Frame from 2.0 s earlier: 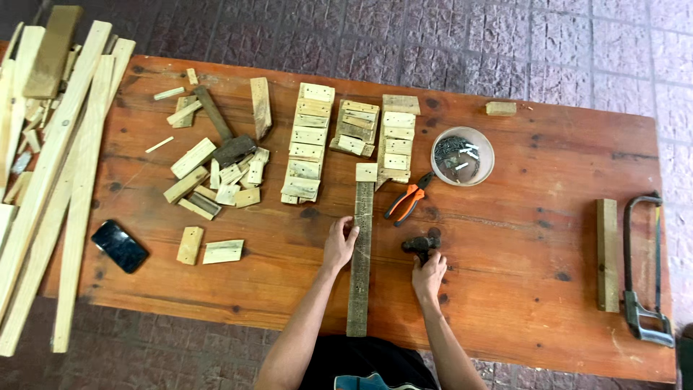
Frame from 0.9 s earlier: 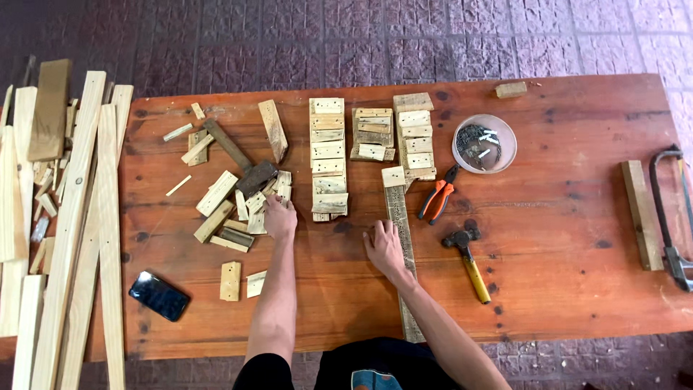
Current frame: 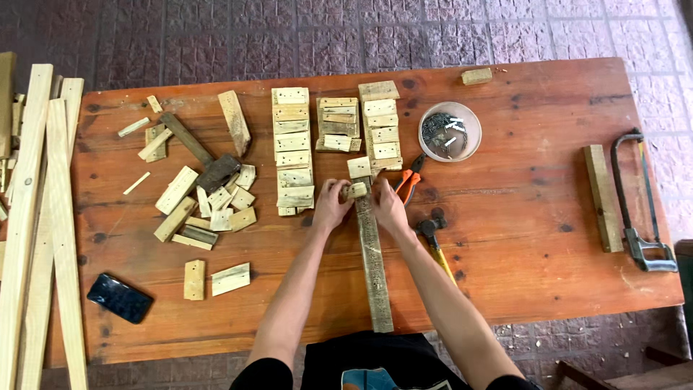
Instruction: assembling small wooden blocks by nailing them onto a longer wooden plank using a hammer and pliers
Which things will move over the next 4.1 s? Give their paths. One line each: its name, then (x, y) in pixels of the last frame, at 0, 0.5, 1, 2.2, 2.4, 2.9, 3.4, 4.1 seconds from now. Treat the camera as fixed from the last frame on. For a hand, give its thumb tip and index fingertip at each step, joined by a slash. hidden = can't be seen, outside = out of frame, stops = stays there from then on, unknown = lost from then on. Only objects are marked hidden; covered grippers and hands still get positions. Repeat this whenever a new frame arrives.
small pale wooden block: (356, 191) (361, 182) (362, 180) stops
left hand: (353, 202)/(349, 186) (359, 191)/(349, 169) (360, 190)/(347, 178) (356, 183)/(337, 169) (370, 169)/(367, 164) (414, 156)/(416, 159) (418, 156)/(420, 159) (414, 158)/(414, 158)
right hand: (372, 195)/(376, 185) (371, 191)/(372, 177) (371, 191)/(374, 180) (389, 185)/(397, 178) (424, 165)/(426, 161) (436, 143)/(432, 138) (427, 146)/(426, 141) (428, 142)/(429, 141)

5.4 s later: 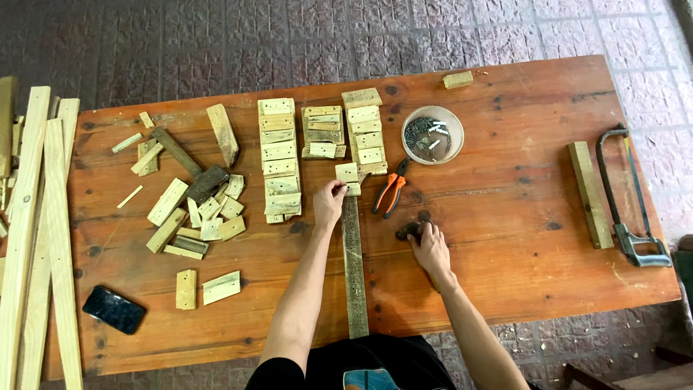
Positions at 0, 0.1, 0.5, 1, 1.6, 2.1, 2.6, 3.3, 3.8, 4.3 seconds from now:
hammer with yellow handle: (422, 249) (422, 248) (420, 246) (388, 212) (369, 197) (367, 196) (369, 199) (366, 197) (366, 191) (370, 191)
right hand: (409, 237)/(419, 235) (409, 240)/(422, 235) (410, 244)/(421, 239) (380, 200)/(380, 206) (359, 182)/(363, 185) (357, 183)/(365, 181) (361, 186)/(364, 193) (356, 184)/(363, 188) (357, 178)/(363, 179) (360, 181)/(366, 182)

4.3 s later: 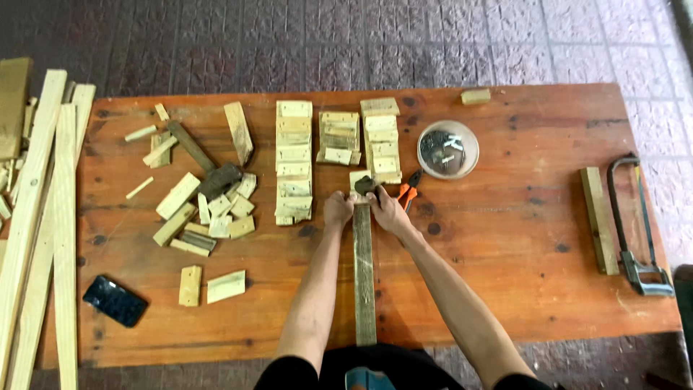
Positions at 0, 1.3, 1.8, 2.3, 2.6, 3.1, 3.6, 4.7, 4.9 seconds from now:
hammer with yellow handle: (378, 206) (418, 256) (420, 262) (415, 266) stops
small wooden block with darker side: (246, 188) (246, 188) (246, 188) (246, 188) (240, 195) (238, 203) (330, 226) (349, 218) (349, 218)
left hand: (354, 196)/(345, 200) (341, 234)/(340, 238) (305, 235)/(307, 238) (246, 209)/(239, 207) (246, 202)/(232, 197) (243, 206)/(232, 204) (330, 242)/(318, 236) (344, 225)/(337, 226) (345, 225)/(337, 223)
right hand: (368, 195)/(373, 195) (408, 255)/(418, 251) (399, 252)/(410, 249) (272, 223)/(278, 215) (263, 218)/(269, 211) (297, 226)/(301, 223) (340, 226)/(339, 221) (361, 227)/(357, 215) (360, 226)/(355, 214)

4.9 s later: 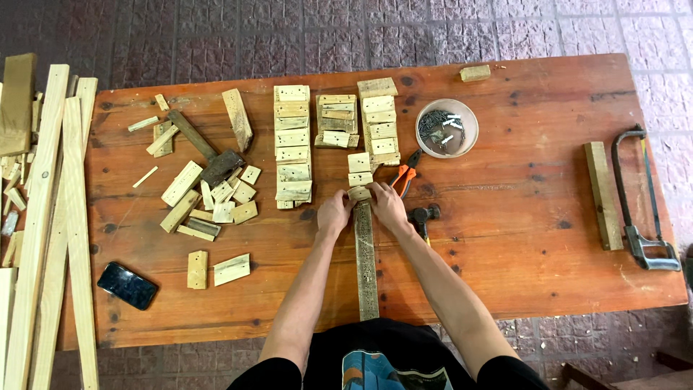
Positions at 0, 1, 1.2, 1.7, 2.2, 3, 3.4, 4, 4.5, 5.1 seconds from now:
left hand: (355, 201)/(347, 199) (358, 181)/(354, 182) (384, 170)/(380, 172) (415, 160)/(411, 165) (417, 160)/(414, 167) (413, 175)/(413, 169) (386, 207)/(383, 201) (360, 195)/(358, 191) stops
right hand: (371, 201)/(365, 189) (398, 189)/(402, 182) (425, 171)/(429, 164) (439, 151)/(437, 147) (434, 150)/(433, 153) (416, 177)/(418, 165) (390, 199)/(391, 189) (412, 229)/(416, 226) (411, 238)/(426, 232) (414, 226)/(421, 224)

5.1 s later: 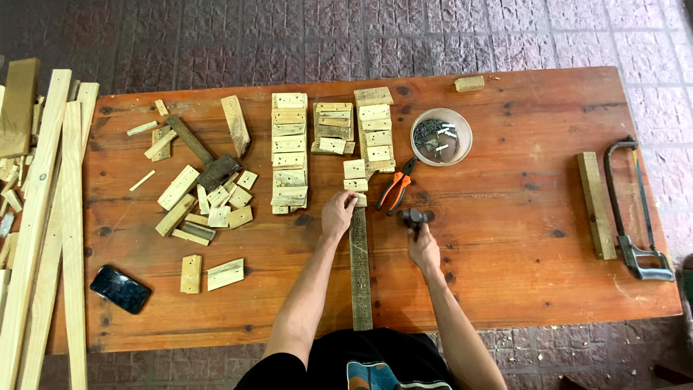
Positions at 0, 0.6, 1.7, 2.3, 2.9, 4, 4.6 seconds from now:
hammer with yellow handle: (419, 237) (380, 215) (379, 216) (376, 215) (379, 215) (353, 224) (355, 225)
right hand: (410, 231)/(416, 230) (373, 200)/(371, 201) (371, 206)/(372, 209) (368, 202)/(369, 204) (369, 205)/(374, 205) (345, 221)/(352, 214) (348, 222)/(355, 216)

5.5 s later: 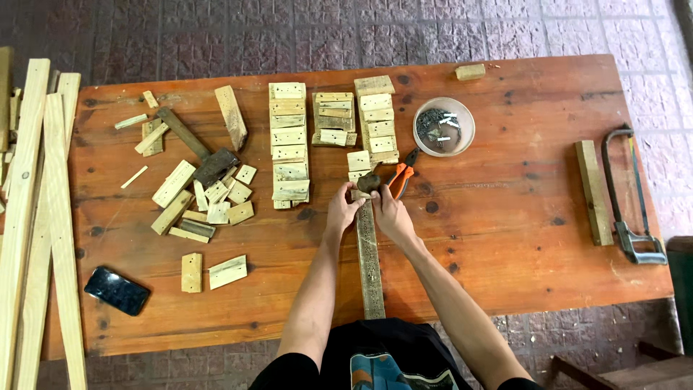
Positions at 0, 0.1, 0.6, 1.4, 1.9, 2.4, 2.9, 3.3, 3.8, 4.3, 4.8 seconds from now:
hammer with yellow handle: (380, 204) (378, 204) (382, 203) (384, 207) (390, 203) (407, 220) (427, 236) stops
left hand: (364, 199)/(356, 187) (365, 200)/(356, 188) (363, 197)/(357, 187) (364, 198)/(356, 179) (365, 199)/(356, 178) (363, 198)/(356, 178) (369, 216)/(347, 206) (361, 231)/(349, 223) (285, 209)/(284, 206) (226, 191)/(215, 194) (230, 196)/(216, 196)
right hand: (374, 193)/(376, 195) (372, 194)/(376, 192) (373, 194)/(378, 195) (374, 199)/(379, 198) (380, 197)/(385, 194) (394, 210)/(399, 207) (423, 238)/(428, 226) (420, 246)/(430, 233) (353, 234)/(353, 229) (322, 232)/(323, 230) (331, 236)/(335, 237)

